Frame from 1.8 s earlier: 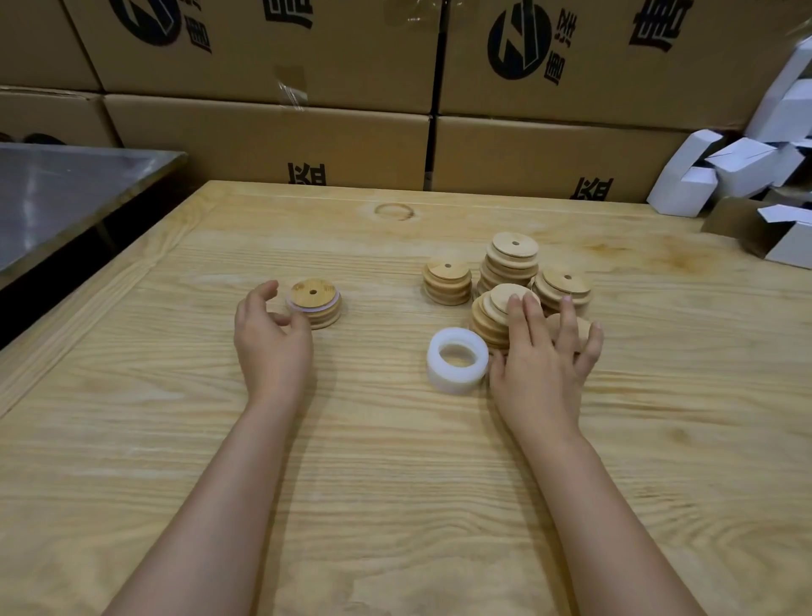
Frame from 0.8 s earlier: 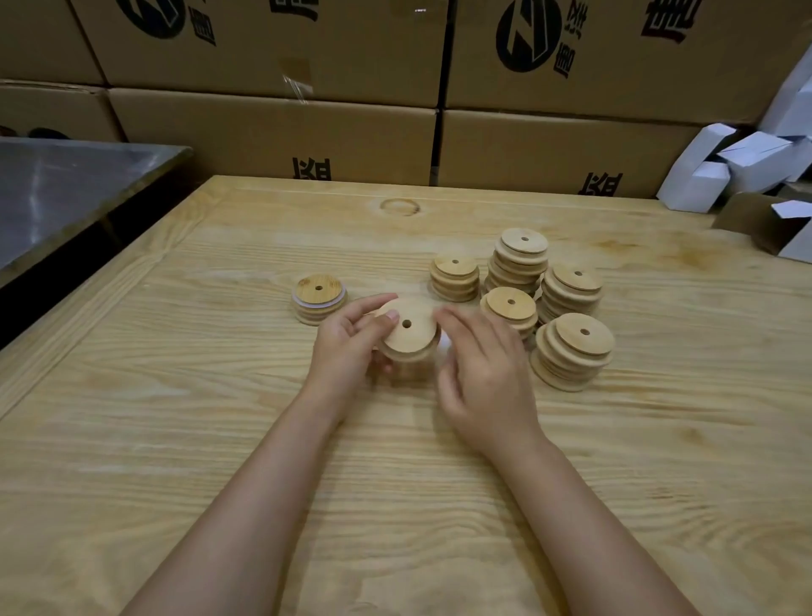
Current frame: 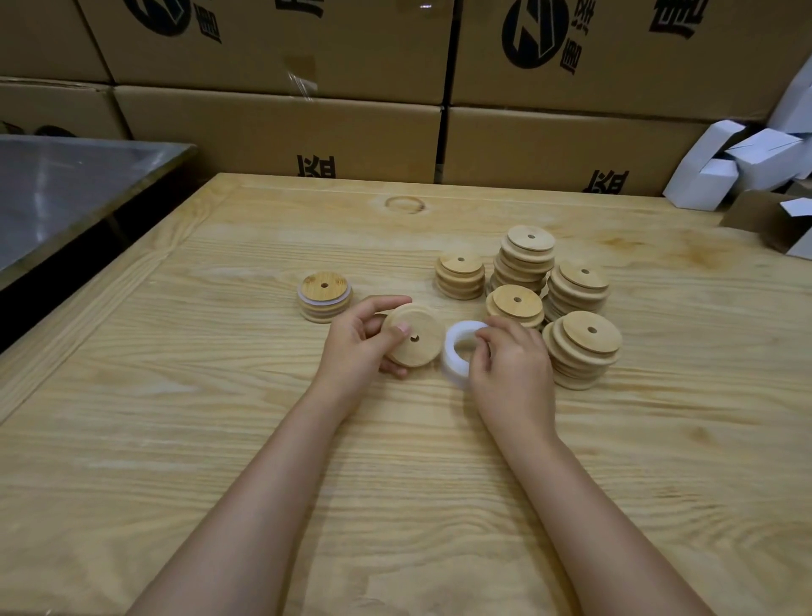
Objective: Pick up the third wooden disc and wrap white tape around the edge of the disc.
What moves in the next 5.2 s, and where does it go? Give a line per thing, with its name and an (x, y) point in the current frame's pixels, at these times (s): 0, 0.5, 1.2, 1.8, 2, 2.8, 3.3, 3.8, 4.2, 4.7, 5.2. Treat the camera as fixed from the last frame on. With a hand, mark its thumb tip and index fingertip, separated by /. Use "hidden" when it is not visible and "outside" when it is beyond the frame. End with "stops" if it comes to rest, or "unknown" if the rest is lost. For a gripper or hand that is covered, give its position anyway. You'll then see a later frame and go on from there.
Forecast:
pale wooden disc: (412, 335) (409, 330) (424, 325) (435, 329) (436, 330) (440, 333) (437, 328) (438, 331) (436, 334) (424, 319) (434, 322)
white translucent ring: (468, 343) (467, 342) (445, 339) (445, 337) (444, 337) (442, 337) (440, 337) (440, 340) (437, 340) (426, 320) (433, 325)
left hand: (406, 326)/(411, 301) (402, 318)/(405, 293) (439, 321)/(434, 299) (440, 325)/(429, 320) (436, 324)/(428, 320) (424, 320)/(424, 320) (420, 319)/(420, 322) (418, 320)/(420, 320) (421, 316)/(423, 295) (396, 299)/(414, 285) (411, 308)/(424, 292)
right hand: (486, 345)/(480, 337) (491, 333)/(489, 314) (456, 324)/(453, 318) (465, 321)/(465, 312) (459, 321)/(461, 314) (464, 323)/(463, 316) (459, 325)/(457, 321) (462, 324)/(460, 320) (460, 324)/(459, 321) (458, 321)/(459, 329) (465, 321)/(467, 323)

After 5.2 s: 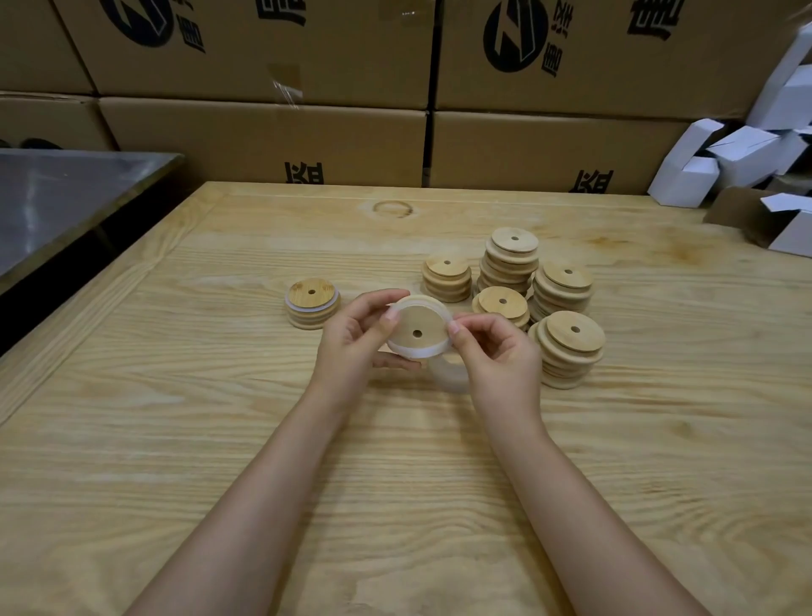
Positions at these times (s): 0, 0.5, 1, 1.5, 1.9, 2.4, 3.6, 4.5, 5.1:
pale wooden disc: (419, 326) (414, 329) (413, 327) (421, 339) (416, 335) (426, 329) (411, 333) (397, 334) (392, 352)
white translucent ring: (419, 329) (416, 332) (413, 328) (421, 343) (418, 339) (426, 333) (413, 335) (400, 337) (391, 356)
left hand: (396, 312)/(409, 296) (402, 318)/(403, 304) (411, 317)/(404, 306) (411, 328)/(412, 312) (401, 324)/(404, 307) (407, 326)/(404, 311) (400, 331)/(398, 306) (392, 315)/(406, 308) (397, 333)/(416, 329)
right hand: (450, 324)/(451, 327) (441, 325)/(445, 327) (445, 324)/(446, 324) (440, 330)/(443, 327) (443, 325)/(442, 326) (448, 328)/(451, 321) (440, 334)/(437, 337) (442, 339)/(430, 324) (430, 345)/(422, 344)

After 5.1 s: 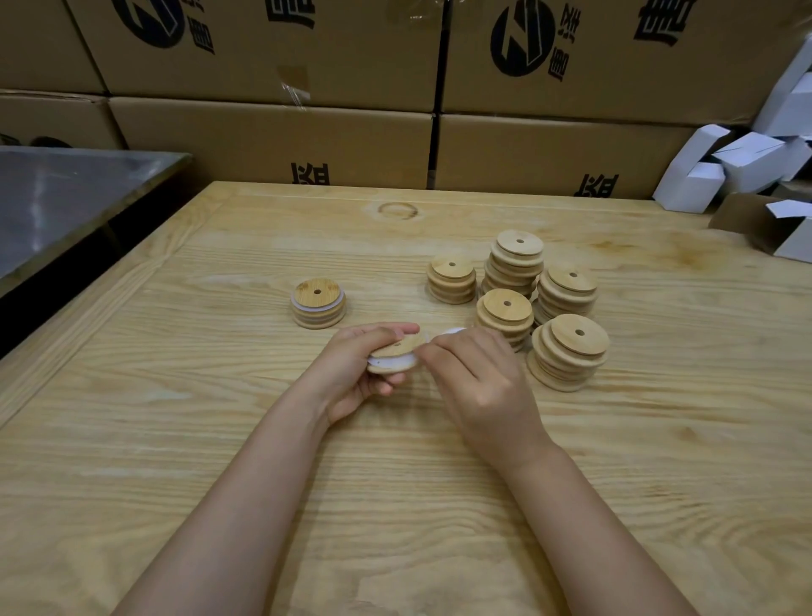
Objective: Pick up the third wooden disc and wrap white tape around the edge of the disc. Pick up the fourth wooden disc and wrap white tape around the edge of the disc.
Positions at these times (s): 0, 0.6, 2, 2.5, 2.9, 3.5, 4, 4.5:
pale wooden disc: (397, 352) (392, 354) (256, 322) (274, 325) stops
white translucent ring: (396, 356) (391, 356) hidden (278, 328) (275, 329) stops
tan wooden disc: (579, 337) (579, 337) (579, 337) (572, 334) (568, 333) (448, 332) (415, 330) (403, 338)
left hand: (401, 334)/(421, 329) (398, 341)/(417, 324) (258, 320)/(227, 298) (280, 323)/(235, 296) (307, 301)/(307, 273) (384, 299)/(396, 291) (403, 319)/(403, 304) (397, 324)/(395, 306)
right hand: (435, 346)/(426, 345) (429, 348)/(422, 350) (451, 333)/(444, 337) (511, 319)/(525, 297) (542, 335)/(569, 310) (422, 345)/(441, 297) (426, 346)/(455, 318) (454, 356)/(469, 365)

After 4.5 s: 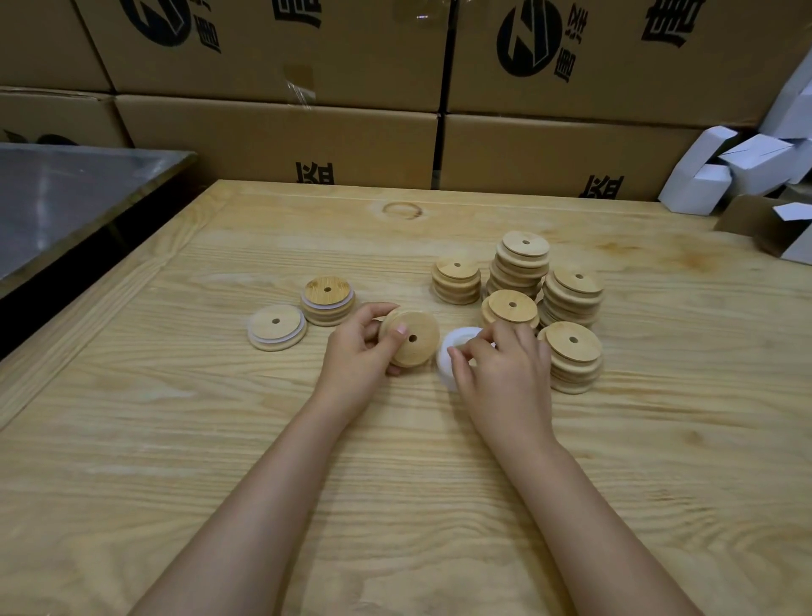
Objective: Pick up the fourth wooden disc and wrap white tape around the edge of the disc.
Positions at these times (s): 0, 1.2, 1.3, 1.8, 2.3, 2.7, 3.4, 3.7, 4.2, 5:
tan wooden disc: (409, 338) (435, 342) (437, 342) (439, 342) (441, 340) (442, 340) (432, 325) (426, 322) (441, 326) (423, 321)
white translucent ring: (463, 349) (441, 347) (442, 344) (439, 342) (441, 342) (441, 343) (432, 328) (426, 324) (441, 324) (423, 321)
left hand: (402, 324)/(400, 306) (433, 334)/(440, 311) (439, 337)/(442, 311) (424, 328)/(419, 332) (417, 329)/(410, 331) (416, 332)/(409, 334) (401, 320)/(394, 325) (395, 315)/(388, 320) (416, 323)/(415, 297) (403, 323)/(409, 309)
right hand: (459, 357)/(474, 366) (470, 326)/(461, 331) (472, 323)/(463, 330) (469, 326)/(462, 327) (472, 325)/(466, 329) (471, 326)/(467, 328) (462, 323)/(462, 325) (459, 318)/(455, 319) (474, 318)/(472, 315) (457, 316)/(456, 317)

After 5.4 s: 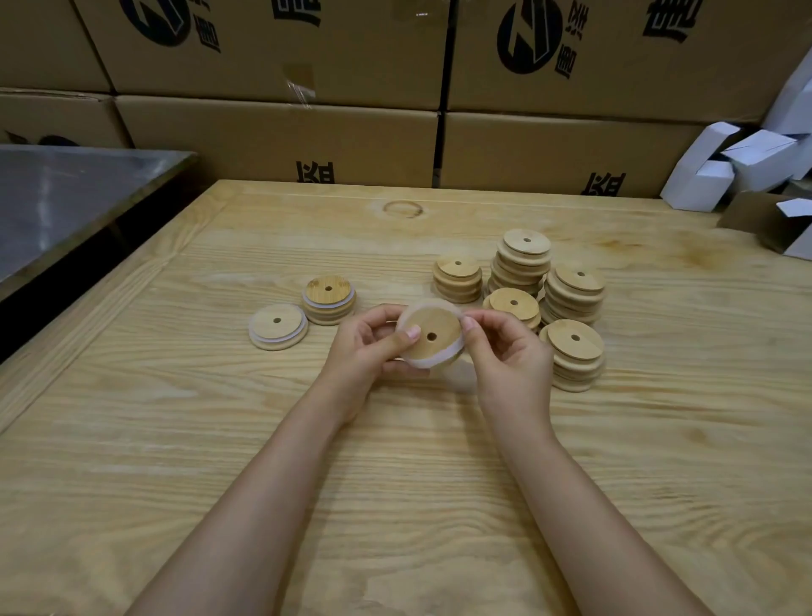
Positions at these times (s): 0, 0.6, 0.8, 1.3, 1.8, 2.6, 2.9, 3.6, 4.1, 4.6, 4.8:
tan wooden disc: (430, 334) (423, 331) (419, 329) (427, 344) (428, 345) (417, 328) (419, 328) (412, 332) (401, 349) stops
white translucent ring: (430, 334) (424, 334) (418, 331) (428, 346) (428, 347) (417, 331) (419, 331) (415, 335) (400, 354) stops
left hand: (428, 334)/(426, 319) (417, 329)/(416, 316) (412, 324)/(413, 313) (420, 338)/(424, 322) (425, 343)/(414, 329) (412, 331)/(398, 316) (404, 330)/(399, 313) (402, 316)/(414, 305) (403, 328)/(424, 327) (398, 338)/(417, 308) (398, 327)/(406, 286)
right hand: (462, 319)/(460, 316) (453, 328)/(455, 330) (453, 325)/(451, 328) (457, 324)/(456, 325) (453, 328)/(451, 324) (446, 332)/(446, 331) (453, 328)/(455, 329) (453, 332)/(445, 328) (440, 342)/(433, 344) (437, 351)/(430, 354) (434, 345)/(433, 350)

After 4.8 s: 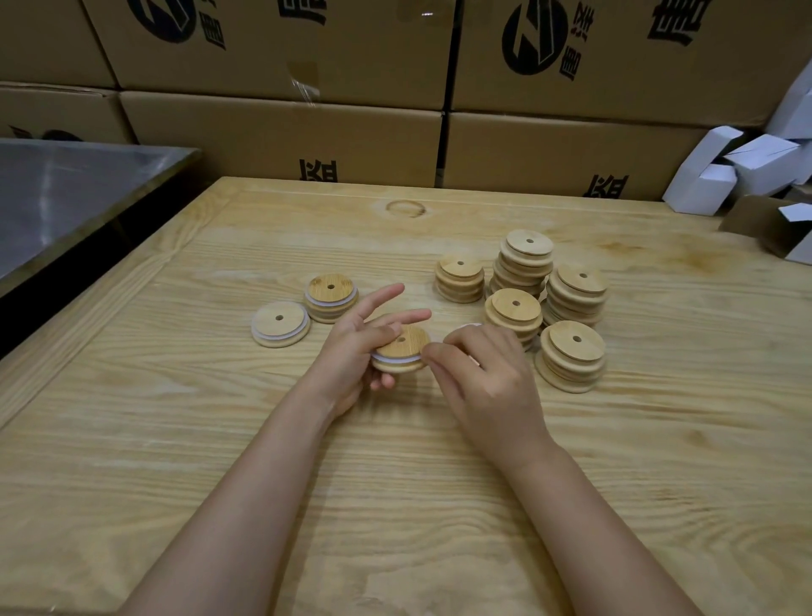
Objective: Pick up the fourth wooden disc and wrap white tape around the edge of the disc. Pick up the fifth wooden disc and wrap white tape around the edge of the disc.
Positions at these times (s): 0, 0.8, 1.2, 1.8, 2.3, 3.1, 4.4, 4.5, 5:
tan wooden disc: (401, 348) (268, 300) (270, 310) (280, 314) stops
white translucent ring: (401, 352) (272, 304) (274, 314) (282, 319) stops
golden wooden disc: (575, 343) (575, 343) (575, 343) (575, 343) (568, 341) (433, 345) (409, 326) (408, 324) (430, 340)
white translucent ring: hidden (474, 344) (474, 344) (474, 344) (474, 344) (474, 344) (479, 349) (445, 359) (433, 355)
left hand: (401, 326)/(409, 285) (264, 298)/(249, 267) (256, 305)/(234, 279) (267, 295)/(229, 280) (330, 312)/(344, 308) (425, 337)/(433, 326) (401, 323)/(405, 306) (401, 323)/(404, 300) (423, 329)/(418, 314)
right hand: (436, 345)/(436, 349) (448, 348)/(442, 345) (449, 348)/(442, 345) (504, 325)/(506, 306) (540, 341)/(570, 318) (416, 364)/(421, 311) (485, 326)/(485, 327) (465, 333)/(463, 336) (445, 334)/(443, 332)

